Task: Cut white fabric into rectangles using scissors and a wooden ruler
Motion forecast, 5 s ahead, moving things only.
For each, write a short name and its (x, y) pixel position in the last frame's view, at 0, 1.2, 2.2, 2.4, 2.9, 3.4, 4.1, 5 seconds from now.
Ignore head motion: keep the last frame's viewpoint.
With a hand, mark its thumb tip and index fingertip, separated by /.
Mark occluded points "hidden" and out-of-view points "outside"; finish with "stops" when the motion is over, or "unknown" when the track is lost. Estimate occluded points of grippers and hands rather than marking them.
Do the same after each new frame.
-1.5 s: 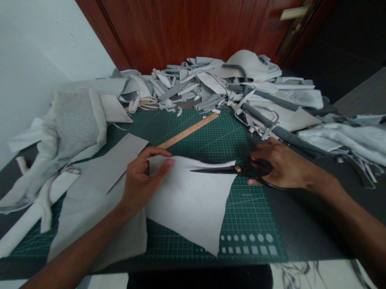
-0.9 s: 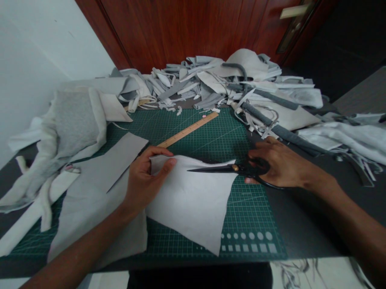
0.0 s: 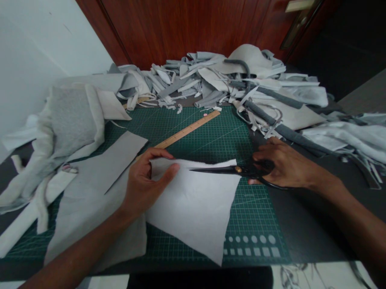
white fabric piece: (194, 206) (194, 209) (202, 219) (202, 220) (202, 220) (202, 220) (201, 221) (204, 231)
black scissors: (239, 170) (240, 172) (234, 173) (232, 173) (231, 173) (232, 173) (232, 174) (226, 176)
thin white fabric strip: hidden (208, 165) (197, 170) (195, 170) (194, 170) (194, 170) (194, 170) (199, 173)
left hand: (174, 164)/(170, 161) (174, 165)/(171, 163) (186, 176)/(176, 157) (187, 178)/(175, 157) (188, 178)/(171, 155) (189, 176)/(172, 155) (191, 177)/(174, 156) (199, 184)/(182, 156)
right hand: (246, 183)/(262, 173) (249, 185)/(266, 176) (245, 184)/(257, 176) (248, 180)/(253, 176) (251, 177)/(252, 176) (253, 175)/(257, 177) (246, 177)/(264, 177) (246, 181)/(250, 180)

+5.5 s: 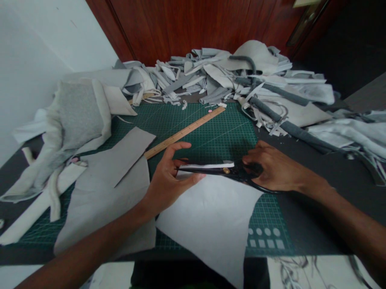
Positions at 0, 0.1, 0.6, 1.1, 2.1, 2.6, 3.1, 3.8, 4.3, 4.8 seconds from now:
white fabric piece: (212, 222) (212, 222) (212, 222) (212, 221) (207, 212) (200, 183) (167, 180) (190, 194) (234, 209) (226, 207)
black scissors: (228, 171) (228, 171) (228, 172) (227, 172) (265, 118) (250, 129) (258, 130) stops
thin white fabric strip: (207, 166) (207, 166) (208, 165) (207, 166) (180, 131) stops
left hand: (205, 176)/(191, 148) (205, 176)/(191, 148) (207, 177)/(192, 149) (205, 175)/(192, 149) (198, 167)/(187, 144) (180, 148)/(174, 138) (136, 180)/(124, 158) (175, 229)/(189, 219) (202, 239)/(217, 225) (203, 230)/(212, 210)
right hand: (244, 177)/(253, 175) (245, 177)/(253, 176) (243, 178)/(256, 177) (244, 177)/(256, 178) (254, 141)/(272, 156) (251, 140)/(266, 146) (270, 141)/(279, 136) (228, 161)/(228, 157) (235, 167)/(235, 173) (222, 170)/(218, 165)

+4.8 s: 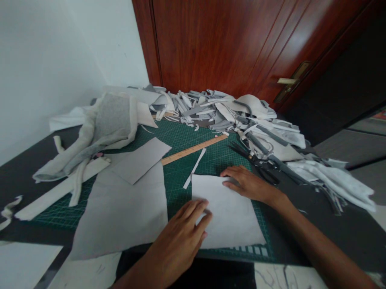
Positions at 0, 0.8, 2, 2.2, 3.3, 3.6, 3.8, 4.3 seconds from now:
wooden ruler: (195, 149) (195, 143) (197, 144) (199, 138) (215, 177) stops
left hand: (205, 230)/(213, 215) (175, 150)/(175, 149) (184, 150)/(185, 148) (183, 140)/(179, 141) (205, 176)/(212, 176) (200, 172)/(211, 177) stops
right hand: (223, 184)/(220, 179) (240, 160)/(235, 160) (252, 154)/(249, 150) (256, 153)/(253, 149) (236, 179)/(231, 175) (237, 176)/(235, 178) stops

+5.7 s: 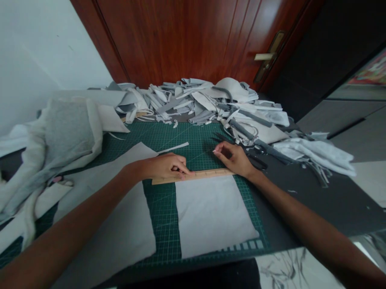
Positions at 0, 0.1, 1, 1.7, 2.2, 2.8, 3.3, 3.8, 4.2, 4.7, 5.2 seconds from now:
small pink tailor's chalk: (215, 152) (214, 152) (215, 151) (179, 181) (179, 180) (179, 181) (181, 180) (195, 179) (218, 177) (239, 174) (205, 151)
left hand: (186, 180)/(192, 180) (187, 180)/(192, 181) (184, 179)/(192, 179) (180, 176)/(182, 184) (177, 175)/(181, 183) (177, 174)/(182, 183) (178, 174)/(182, 183) (184, 177)/(190, 181) (184, 178)/(191, 182) (184, 177)/(191, 182) (183, 176)/(187, 172)
right hand: (214, 153)/(215, 154) (213, 153)/(214, 153) (215, 152)/(216, 153) (182, 186)/(179, 185) (180, 184)/(179, 185) (181, 182)/(183, 184) (184, 183)/(185, 182) (200, 179)/(197, 178) (221, 177)/(219, 179) (243, 175)/(239, 174) (218, 146)/(212, 143)

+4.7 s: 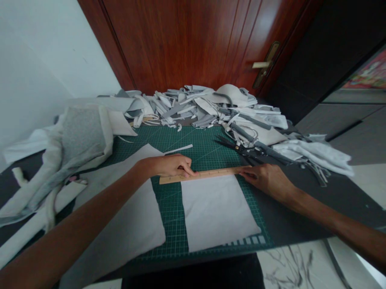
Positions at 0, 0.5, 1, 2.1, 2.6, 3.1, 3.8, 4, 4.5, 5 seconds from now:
white fabric piece: (217, 211) (217, 211) (217, 211) (190, 185) (196, 201) (193, 190) (190, 185) (191, 186) stops
black scissors: (239, 149) (239, 149) (239, 149) (239, 149) (241, 146) (240, 154) (240, 168) (238, 170) stops
wooden ruler: (207, 174) (207, 173) (204, 160) (199, 157) stops
small pink tailor's chalk: (241, 173) (208, 151) stops
left hand: (189, 177)/(195, 181) (188, 175)/(191, 172) (178, 163)/(179, 162) (176, 162)/(173, 162) (185, 177)/(177, 179) (178, 173)/(172, 176) (175, 169)/(173, 166) (176, 169)/(175, 165) (178, 170)/(176, 167) (179, 170)/(178, 168)
right hand: (244, 174)/(240, 174) (220, 147)/(214, 145) (237, 165)/(232, 157) (250, 160)/(252, 153) (254, 153)/(258, 151) unknown

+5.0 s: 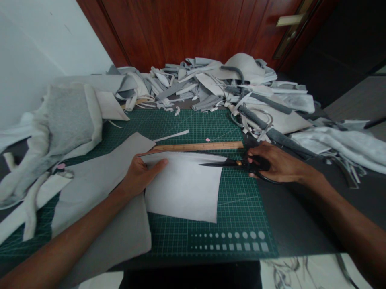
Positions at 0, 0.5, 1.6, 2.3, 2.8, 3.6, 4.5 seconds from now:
black scissors: (240, 163) (240, 163) (235, 163) (233, 159) (233, 161) stops
left hand: (169, 162)/(169, 159) (169, 163)/(168, 160) (171, 156)/(177, 152) (211, 155)/(207, 158) (211, 156)/(207, 159) (206, 155)/(205, 156) (167, 166)/(166, 163)
right hand: (247, 175)/(251, 166) (248, 172)/(254, 166) (247, 171)/(255, 165) (248, 166)/(258, 163) (248, 169)/(261, 167) (249, 168)/(262, 167) (247, 168)/(259, 167)

